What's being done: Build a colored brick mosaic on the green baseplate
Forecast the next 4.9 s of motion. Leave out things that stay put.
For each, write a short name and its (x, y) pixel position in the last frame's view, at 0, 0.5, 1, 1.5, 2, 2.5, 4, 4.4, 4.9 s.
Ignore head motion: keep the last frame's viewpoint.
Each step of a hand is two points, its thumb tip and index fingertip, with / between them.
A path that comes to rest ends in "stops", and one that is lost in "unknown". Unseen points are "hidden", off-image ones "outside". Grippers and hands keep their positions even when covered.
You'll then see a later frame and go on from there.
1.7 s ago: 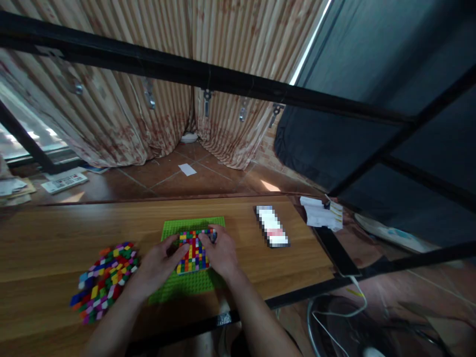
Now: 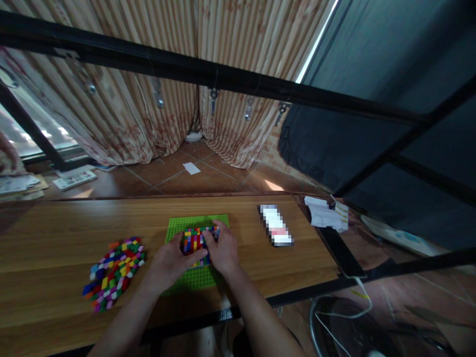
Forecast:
left hand: (203, 249)/(190, 247) (196, 252)/(193, 243) (193, 257)/(192, 242) (193, 256)/(193, 241) (188, 249)/(186, 235) (186, 246)/(185, 233) (65, 242)/(72, 237) (68, 244)/(75, 239) (88, 243)/(94, 238)
right hand: (207, 231)/(212, 222) (204, 232)/(209, 224) (204, 231)/(209, 224) (204, 231)/(209, 224) (208, 230)/(212, 223) (208, 230)/(210, 225) (101, 310)/(95, 315) (130, 277)/(121, 279) (142, 272)/(137, 272)

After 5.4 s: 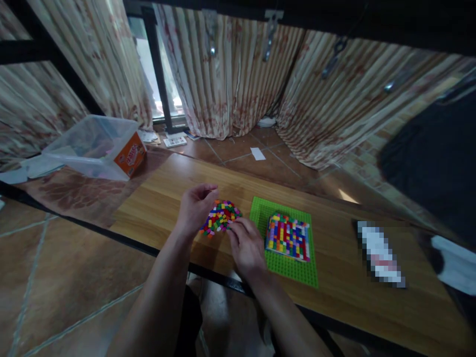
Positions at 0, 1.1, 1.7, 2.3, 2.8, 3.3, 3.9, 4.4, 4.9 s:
small red brick: hidden hidden hidden hidden hidden (243, 228) (247, 225) (254, 222) (281, 232)
left hand: (222, 191)/(219, 189) (267, 223)/(269, 218) (267, 225)/(271, 221) (272, 232)/(279, 228) (247, 212)/(254, 211) unknown
right hand: (231, 228)/(224, 227) (291, 222)/(283, 216) (293, 223)/(285, 223) (293, 225)/(282, 223) (302, 225)/(293, 219) (295, 224)/(288, 220) (292, 224)/(285, 220) (289, 225)/(282, 220) (280, 234)/(272, 231)

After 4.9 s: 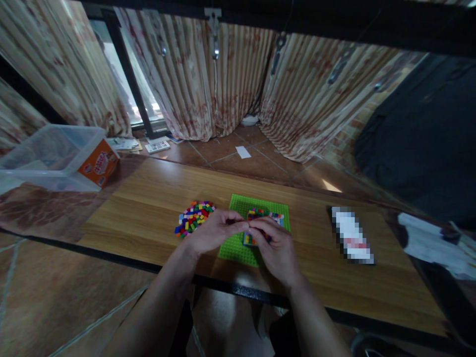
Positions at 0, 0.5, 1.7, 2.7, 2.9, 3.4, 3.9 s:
small red brick: (248, 227) (266, 217) (264, 218) hidden hidden hidden hidden
small teal brick: hidden hidden hidden hidden hidden (239, 217) (252, 220)
left hand: (249, 226)/(248, 233) (250, 224)/(252, 217) (250, 231)/(257, 220) unknown
right hand: (251, 229)/(243, 227) (270, 217)/(266, 217) (263, 215)/(264, 209) (270, 211)/(270, 209) (269, 212)/(269, 209) (272, 213)/(267, 208) (256, 222)/(249, 219)

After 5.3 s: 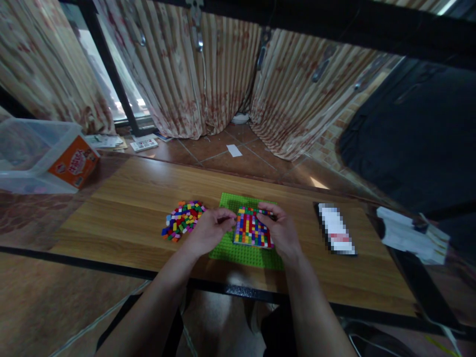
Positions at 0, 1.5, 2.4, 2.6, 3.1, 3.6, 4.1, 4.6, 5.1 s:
small lilac brick: hidden hidden (239, 219) (240, 220) (267, 212) (261, 214) stops
right hand: (257, 214)/(258, 206) (262, 211)/(257, 207) (242, 221)/(236, 217) (243, 221)/(237, 215) (265, 213)/(262, 211) (263, 213)/(259, 213) (262, 214)/(261, 212) (260, 214)/(261, 210) (258, 215)/(261, 208)

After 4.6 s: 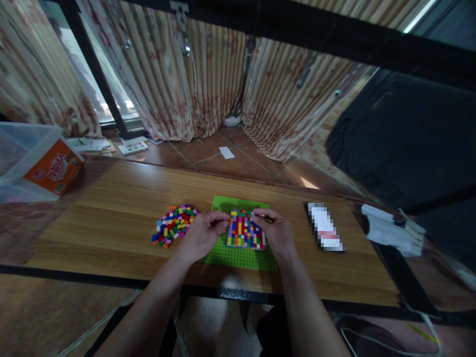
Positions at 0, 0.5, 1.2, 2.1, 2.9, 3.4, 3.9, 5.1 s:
small white brick: hidden hidden hidden (219, 214) (238, 221) (259, 216) (256, 218) (258, 214)
left hand: (230, 225)/(233, 224) (228, 227)/(234, 218) (194, 214)/(203, 214) (219, 216)/(223, 216) (242, 218)/(238, 229) (236, 218)/(234, 226) (234, 219)/(235, 225) (196, 214)/(203, 214)
right hand: (252, 216)/(253, 212) (250, 217)/(253, 210) (254, 214)/(257, 208) (260, 209)/(259, 206) (238, 224)/(233, 222) (260, 217)/(259, 216) (255, 217)/(257, 215) (258, 214)/(261, 207)

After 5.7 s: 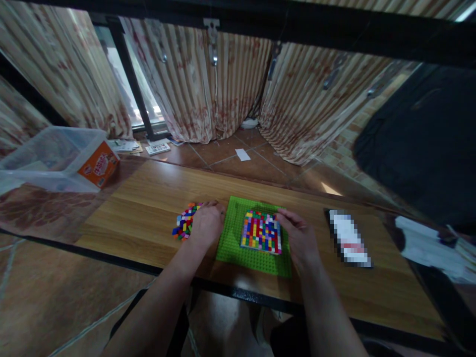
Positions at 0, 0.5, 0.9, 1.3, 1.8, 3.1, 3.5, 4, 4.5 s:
small green brick: hidden hidden (257, 225) (268, 220) (279, 220) (259, 222) (260, 226) (278, 218) (275, 219)
left hand: (220, 213)/(224, 217) (250, 222)/(250, 207) (258, 226)/(255, 207) (256, 223)/(254, 211) (251, 219)/(248, 213) (262, 224)/(258, 228) (264, 226)/(257, 231) (252, 215)/(249, 219) (253, 218)/(251, 225)
right hand: (276, 215)/(278, 211) (273, 218)/(267, 215) (260, 225)/(250, 221) (271, 224)/(264, 216) (281, 224)/(276, 221) (262, 226)/(257, 222) (262, 229)/(256, 225) (280, 220)/(279, 218) (275, 220)/(276, 218)

